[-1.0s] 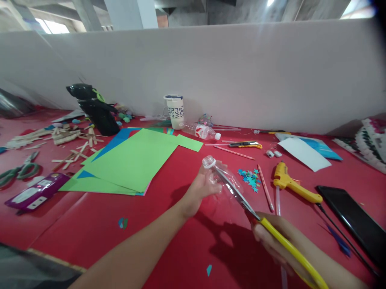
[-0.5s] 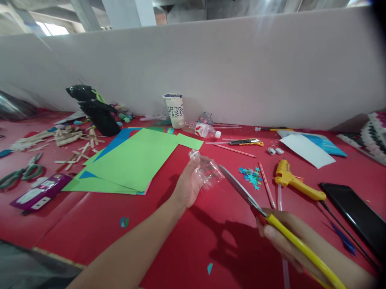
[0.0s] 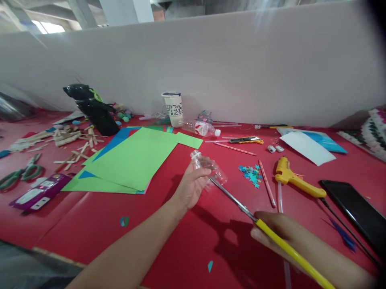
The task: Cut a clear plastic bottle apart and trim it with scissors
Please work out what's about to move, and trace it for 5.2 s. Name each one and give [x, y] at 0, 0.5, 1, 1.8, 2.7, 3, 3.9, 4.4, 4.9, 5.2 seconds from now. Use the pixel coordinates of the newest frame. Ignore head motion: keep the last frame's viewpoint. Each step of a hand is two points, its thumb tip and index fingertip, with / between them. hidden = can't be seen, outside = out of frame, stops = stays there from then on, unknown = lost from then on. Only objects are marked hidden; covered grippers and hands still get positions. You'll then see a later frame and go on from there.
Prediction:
clear plastic bottle top piece: [208, 169] [203, 165] [200, 163] [206, 166] [212, 170] [209, 173] [207, 168] [199, 165] [203, 166] [203, 168]
large yellow-handled scissors: [256, 220] [259, 221] [263, 215] [264, 215] [244, 180] [230, 194] [222, 194] [239, 209] [257, 225] [259, 222]
left hand: [210, 171]/[207, 160] [207, 162]/[204, 158] [203, 158]/[203, 157] [203, 162]/[207, 159] [218, 172]/[210, 160] [216, 169]/[211, 165] [212, 168]/[208, 163] [201, 158]/[200, 158] stops
right hand: [250, 232]/[259, 244] [251, 230]/[263, 243] [255, 231]/[269, 240] [258, 223]/[264, 238] [226, 188]/[238, 185] [222, 204]/[229, 196] [221, 208]/[222, 199] unknown

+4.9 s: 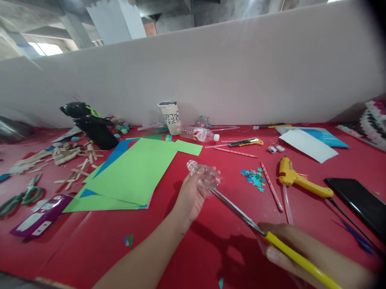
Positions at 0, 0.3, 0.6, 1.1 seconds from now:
right hand: [263, 255]/[264, 261] [260, 246]/[267, 256] [258, 246]/[260, 251] [261, 247]/[254, 231]

